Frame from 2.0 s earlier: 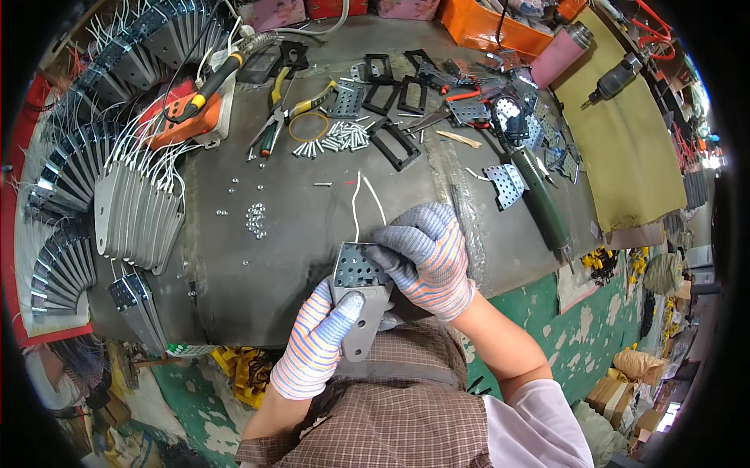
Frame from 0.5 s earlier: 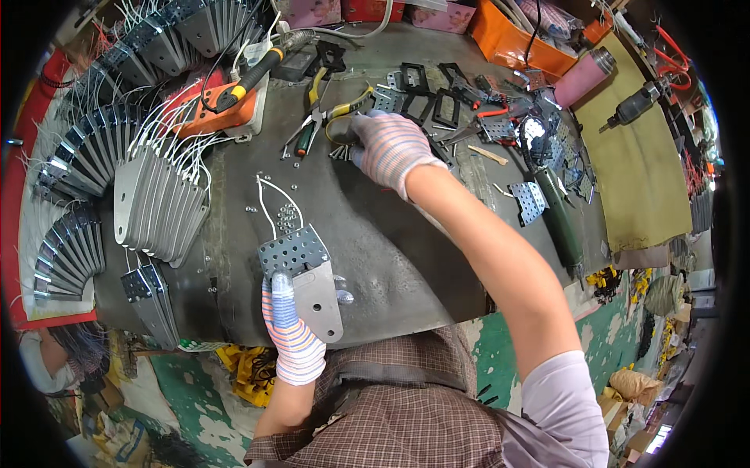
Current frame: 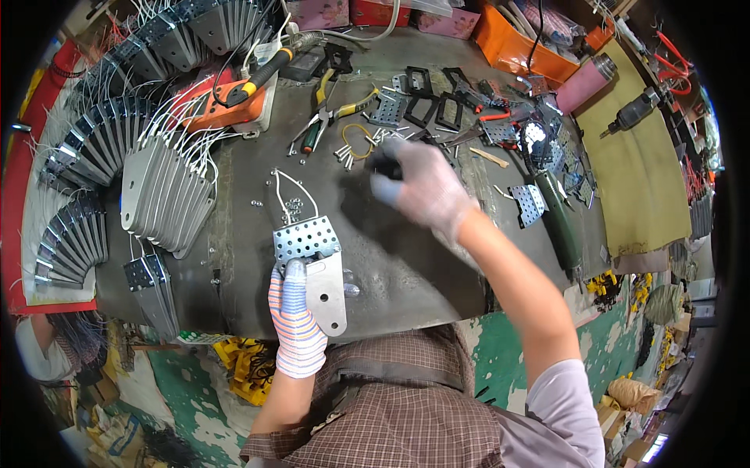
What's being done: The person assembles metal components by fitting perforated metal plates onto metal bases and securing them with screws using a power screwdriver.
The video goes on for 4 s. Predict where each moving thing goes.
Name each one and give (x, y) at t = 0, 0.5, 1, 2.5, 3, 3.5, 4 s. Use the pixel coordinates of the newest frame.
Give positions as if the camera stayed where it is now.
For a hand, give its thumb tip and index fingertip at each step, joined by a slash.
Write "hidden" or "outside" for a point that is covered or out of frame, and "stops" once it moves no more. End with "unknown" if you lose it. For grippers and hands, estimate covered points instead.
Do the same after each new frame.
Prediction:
grey metal base with white wires: (322, 287) (373, 277) (392, 262) (469, 284) (437, 299) (434, 297) (422, 301)
perforated metal plate: (306, 240) (379, 244) (387, 222) (459, 251) (428, 257) (421, 264) (422, 271)
perforated metal plate: (469, 97) (469, 97) (469, 97) (361, 269) (415, 276) stops
left hand: (296, 263)/(312, 249) (378, 270)/(374, 251) (388, 253)/(400, 235) (342, 268)/(332, 253) (390, 270)/(377, 267) (397, 269)/(379, 262) (417, 293)/(404, 281)
right hand: (376, 182)/(377, 170) (388, 277)/(395, 263) (410, 293)/(426, 242) (477, 313)/(482, 255) (445, 327)/(441, 263) (436, 332)/(442, 277) (467, 299)/(477, 265)

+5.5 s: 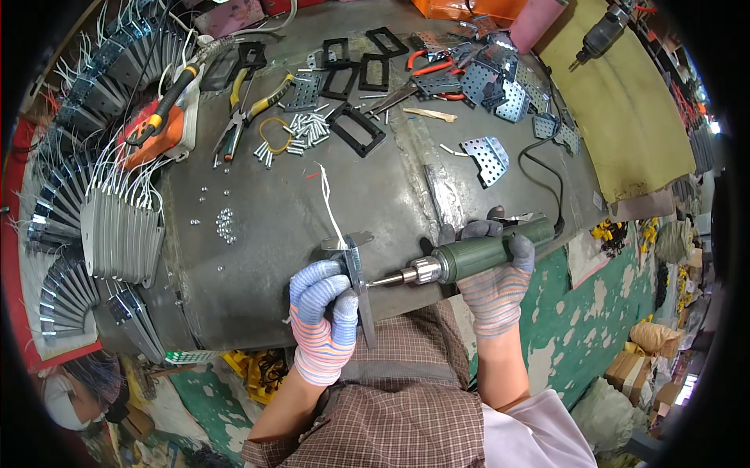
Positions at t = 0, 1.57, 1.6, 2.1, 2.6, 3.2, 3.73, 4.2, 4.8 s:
grey metal base with white wires: (362, 300) (361, 298) (361, 298) (358, 298) (359, 301) (355, 304) (356, 304) (356, 304) (356, 264)
perforated metal plate: (356, 264) (356, 263) (357, 264) (353, 265) (354, 268) (344, 268) (344, 267) (342, 266) (369, 304)
perforated metal plate: (349, 267) (349, 266) (350, 266) (345, 268) (346, 269) (328, 273) (329, 274) (326, 274) (361, 306)
left hand: (355, 295)/(341, 281) (341, 299)/(334, 283) (341, 299)/(333, 283) (344, 298)/(332, 286) (348, 293)/(335, 290) (349, 317)/(320, 285) (351, 314)/(322, 281) (349, 312)/(321, 279) (341, 333)/(353, 323)
right hand: (519, 238)/(500, 208) (524, 236)/(497, 198) (524, 236)/(498, 199) (524, 240)/(502, 204) (527, 244)/(510, 201) (517, 234)/(499, 194) (511, 232)/(496, 193) (506, 231)/(495, 195) (533, 244)/(501, 206)

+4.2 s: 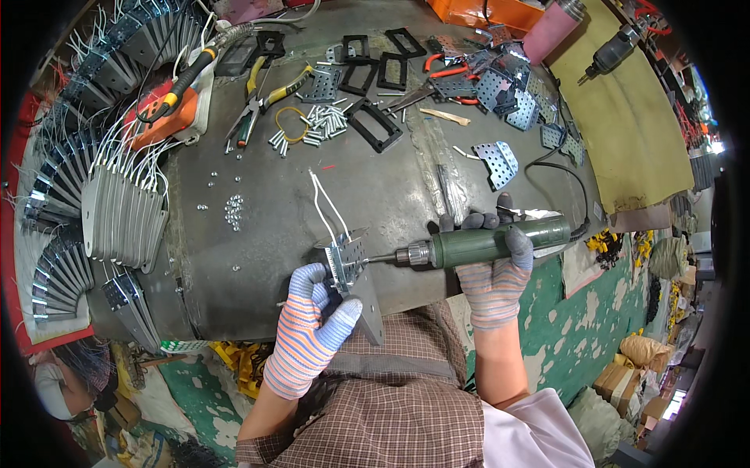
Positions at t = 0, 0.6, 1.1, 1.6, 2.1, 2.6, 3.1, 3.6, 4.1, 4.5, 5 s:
grey metal base with white wires: (364, 298) (368, 258) (377, 252) (372, 252) (366, 254) (365, 257) (364, 257) (365, 257) (345, 246) (223, 296) (129, 323)
perforated metal plate: (353, 260) (379, 299) (393, 296) (387, 296) (376, 299) (374, 302) (374, 301) (375, 302) (361, 237) (217, 267) (115, 303)
perforated metal plate: (336, 267) (371, 301) (378, 299) (377, 298) (368, 300) (368, 303) (366, 302) (365, 304) hidden hidden hidden
green power screwdriver: (485, 245) (499, 259) (502, 254) (500, 253) (499, 255) (497, 260) (498, 258) (499, 254) (543, 166) (550, 186) (550, 186)
left hand: (358, 306)/(330, 271) (349, 327)/(363, 317) (242, 245)/(234, 231) (231, 238)/(225, 229) (303, 281)/(294, 263) (350, 293)/(344, 279) (355, 296)/(347, 283) (347, 286)/(344, 272) (352, 292)/(334, 278) (270, 313)/(200, 306) (153, 323)/(117, 322)
right hand: (516, 233)/(506, 198) (541, 247)/(511, 209) (540, 242)/(512, 203) (538, 239)/(509, 200) (540, 243)/(510, 201) (540, 248)/(517, 210) (540, 250)/(524, 212) (549, 241)/(529, 201) (543, 189)/(562, 154) (496, 238)/(503, 205) (445, 249)/(449, 228)

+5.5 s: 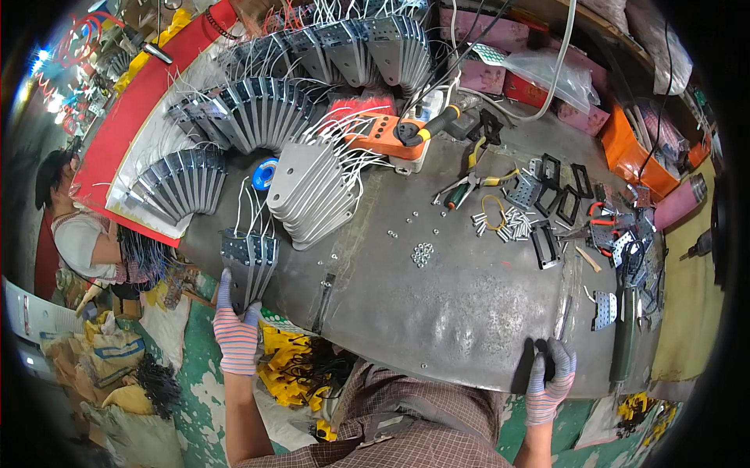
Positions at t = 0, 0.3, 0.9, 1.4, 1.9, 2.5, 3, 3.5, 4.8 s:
grey metal base with white wires: (294, 177) (294, 177) (454, 354) (416, 340) (428, 324) (448, 328) (427, 327) (402, 298) (464, 370)
perforated metal plate: (602, 236) (602, 236) (602, 236) (579, 232) (550, 227) (509, 319) (602, 288) stops
perforated metal plate: hidden hidden hidden hidden hidden hidden (626, 246) (518, 325) (485, 333)
left hand: (255, 306)/(224, 270) (267, 216)/(241, 186) (459, 375)/(459, 320) (407, 332)/(427, 322) (406, 306)/(445, 312) (438, 309)/(453, 299) (411, 299)/(436, 296) (373, 278)/(402, 262) (475, 352)/(485, 343)
right hand: (540, 358)/(550, 346) (542, 358)/(552, 347) (505, 359)/(507, 320) (584, 222)/(586, 212) (566, 241)/(568, 229) (519, 320)/(529, 315) (612, 271)/(614, 251) (549, 338)/(540, 322) (497, 329)/(512, 321)

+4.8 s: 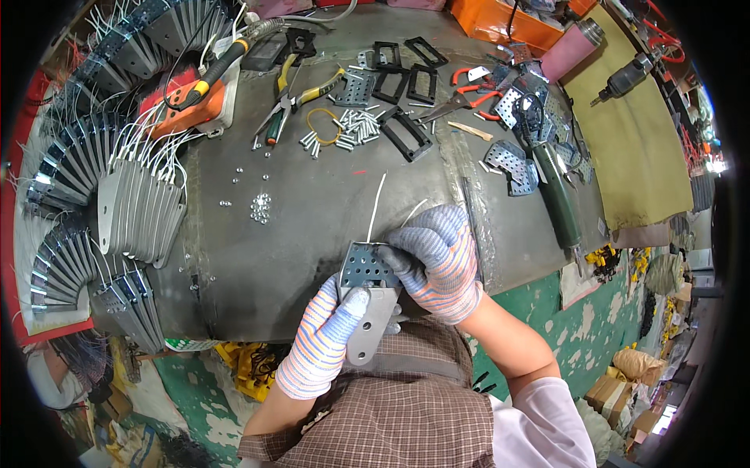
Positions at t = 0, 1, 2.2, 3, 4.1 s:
grey metal base with white wires: (367, 316) (286, 284) (306, 285) (293, 282) (353, 259)
perforated metal plate: (368, 267) (267, 234) (294, 254) (272, 234) (358, 237)
left hand: (365, 294)/(378, 275) (253, 258)/(280, 242) (285, 281)/(289, 258) (257, 261)/(280, 245) (361, 272)/(343, 240)
right hand: (382, 255)/(393, 240) (365, 152)/(359, 144) (340, 262)/(343, 251) (346, 167)/(339, 155) (360, 277)/(375, 263)

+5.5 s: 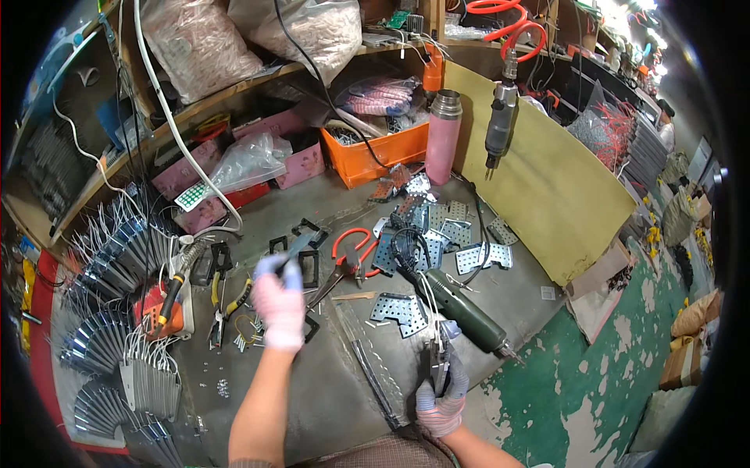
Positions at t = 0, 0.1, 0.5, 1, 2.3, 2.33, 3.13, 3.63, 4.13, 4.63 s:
green power screwdriver: (463, 314) (463, 314) (463, 314) (463, 314) (489, 298) (492, 306) (405, 394) (415, 388) (414, 387) (406, 393)
grey metal base with white wires: (438, 366) (438, 365) (385, 392) (327, 425) (315, 434) (318, 434) (314, 435) (334, 432) (334, 434) (312, 436)
perforated metal plate: (444, 347) (444, 345) (375, 362) (311, 399) (308, 412) (312, 413) (306, 414) (332, 408) (332, 410) (306, 416)
perforated metal plate: (299, 245) (280, 310) (293, 408) (303, 414) (302, 414) (307, 415) (301, 417) (322, 411) (323, 411) (302, 418)
left hand: (295, 269)/(288, 265) (270, 336)/(265, 329) (297, 432)/(274, 414) (288, 414)/(277, 413) (308, 432)/(298, 425) (309, 431)/(299, 425) (307, 434)/(297, 427) (249, 411)/(241, 403) (232, 403)/(229, 398) (294, 436)/(292, 428)
right hand: (430, 383)/(451, 353) (429, 385)/(451, 356) (388, 414)/(406, 369) (336, 445)/(328, 399) (463, 304)/(470, 276) (474, 301)/(479, 283) (425, 379)/(414, 352) (432, 375)/(412, 348) (430, 374)/(412, 345) (425, 381)/(408, 348)

